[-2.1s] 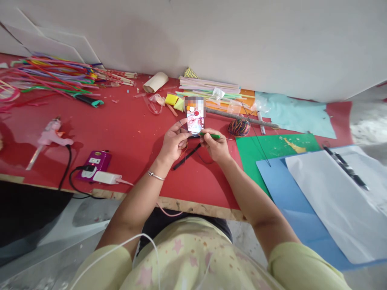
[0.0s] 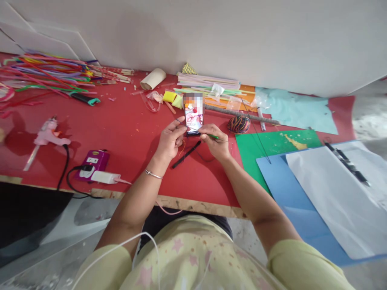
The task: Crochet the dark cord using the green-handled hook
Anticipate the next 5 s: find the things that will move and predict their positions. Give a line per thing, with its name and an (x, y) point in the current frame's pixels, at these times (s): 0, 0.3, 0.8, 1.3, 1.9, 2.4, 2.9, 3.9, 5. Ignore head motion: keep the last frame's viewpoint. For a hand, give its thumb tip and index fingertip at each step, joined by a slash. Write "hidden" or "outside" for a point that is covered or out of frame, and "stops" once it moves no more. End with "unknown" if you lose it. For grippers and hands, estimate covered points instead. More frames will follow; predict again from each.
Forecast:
green-handled crochet hook: (214, 138) (213, 139) (212, 140) (219, 133) (220, 130) (211, 135) (211, 135) (211, 134) (212, 131)
left hand: (187, 129)/(185, 119) (186, 131)/(184, 119) (184, 132)/(183, 120) (183, 130)/(182, 120) (187, 129)/(185, 122) (193, 132)/(191, 130) stops
right hand: (201, 136)/(199, 131) (199, 137)/(197, 133) (197, 139)/(196, 135) (207, 132)/(205, 128) (210, 126)/(203, 132) (196, 134)/(195, 134) stops

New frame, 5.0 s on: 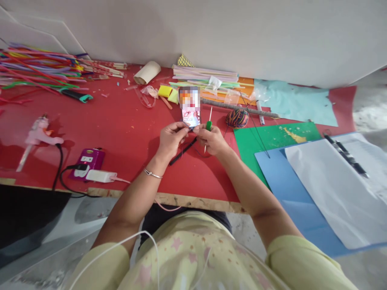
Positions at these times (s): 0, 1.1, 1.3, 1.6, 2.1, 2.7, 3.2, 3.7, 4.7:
thin dark yarn cord: (190, 129) (189, 128) (191, 128) (190, 128) (192, 129) (190, 127) (184, 123) (185, 123) (190, 127)
left hand: (189, 129)/(188, 126) (188, 128)/(186, 126) (190, 129)/(188, 127) (190, 130)/(188, 127) (192, 130)/(193, 131) (190, 127)/(190, 128) (184, 121)/(182, 122) (185, 123)/(184, 121) (190, 126)/(189, 126)
right hand: (194, 129)/(196, 132) (192, 129)/(192, 128) (193, 130)/(190, 131) (193, 131)/(194, 134) (194, 131)/(194, 135) (201, 121)/(198, 129) (212, 116)/(200, 121) (211, 116)/(199, 119) (207, 116)/(200, 119)

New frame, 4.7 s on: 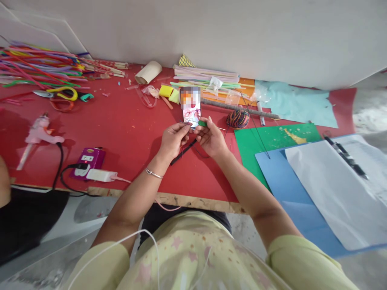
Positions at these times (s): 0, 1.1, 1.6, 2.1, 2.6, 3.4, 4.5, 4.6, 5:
green-handled crochet hook: (203, 124) (186, 118) (196, 124) (202, 129) (186, 118) (172, 106) (201, 132) stops
thin dark yarn cord: (191, 126) (180, 121) (190, 128) (192, 130) (176, 128) (168, 125) (187, 134) stops
left hand: (191, 126)/(190, 126) (182, 120)/(181, 120) (192, 126)/(190, 126) (194, 128)/(193, 125) (173, 116)/(175, 119) (159, 110)/(163, 114) (187, 127)/(188, 129) stops
right hand: (208, 116)/(201, 119) (189, 111)/(186, 114) (198, 119)/(194, 121) (204, 123)/(199, 127) (191, 128)/(187, 120) (186, 107)/(186, 98) (200, 133)/(194, 126) stops

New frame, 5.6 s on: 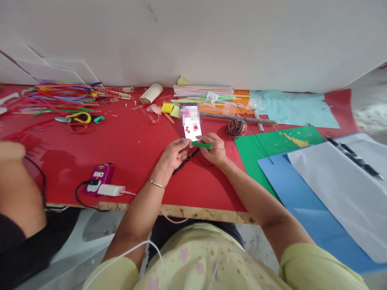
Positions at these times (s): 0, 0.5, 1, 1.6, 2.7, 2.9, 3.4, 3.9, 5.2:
green-handled crochet hook: (201, 145) (201, 150) (201, 154) (201, 152) (201, 153) (200, 153) (201, 152) (201, 153) (199, 150)
right hand: (200, 142)/(195, 138) (206, 140)/(200, 135) (200, 149)/(195, 144) (208, 136)/(203, 128) (200, 132)/(192, 125) (204, 138)/(196, 130) (206, 145)/(199, 140) (206, 144)/(199, 138) (205, 141)/(200, 135)

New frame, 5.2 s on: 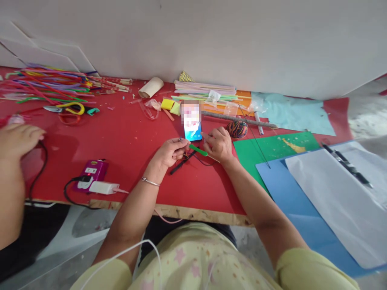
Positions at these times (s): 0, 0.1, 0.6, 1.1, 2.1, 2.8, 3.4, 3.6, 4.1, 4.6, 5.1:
green-handled crochet hook: (198, 150) (198, 149) (199, 151) (198, 146) (196, 143) (197, 148) (197, 149) (197, 150) (197, 150) (197, 150) (193, 150)
right hand: (205, 141)/(200, 135) (205, 141)/(200, 135) (204, 143)/(199, 138) (200, 133)/(194, 126) (203, 116)/(198, 107) (206, 145)/(200, 135) (202, 151)/(198, 142) (200, 153)/(196, 142) (199, 152)/(194, 142) (201, 139)/(195, 130) (192, 121)/(186, 111)

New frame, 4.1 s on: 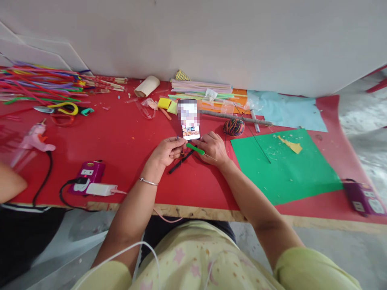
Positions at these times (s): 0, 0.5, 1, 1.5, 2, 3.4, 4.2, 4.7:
right hand: (197, 151)/(192, 141) (199, 137)/(193, 129) (190, 119)/(183, 110) (190, 131)/(183, 124) (194, 130)/(197, 124) (199, 128)/(200, 116) (206, 122)/(203, 122) (199, 129)/(195, 121)

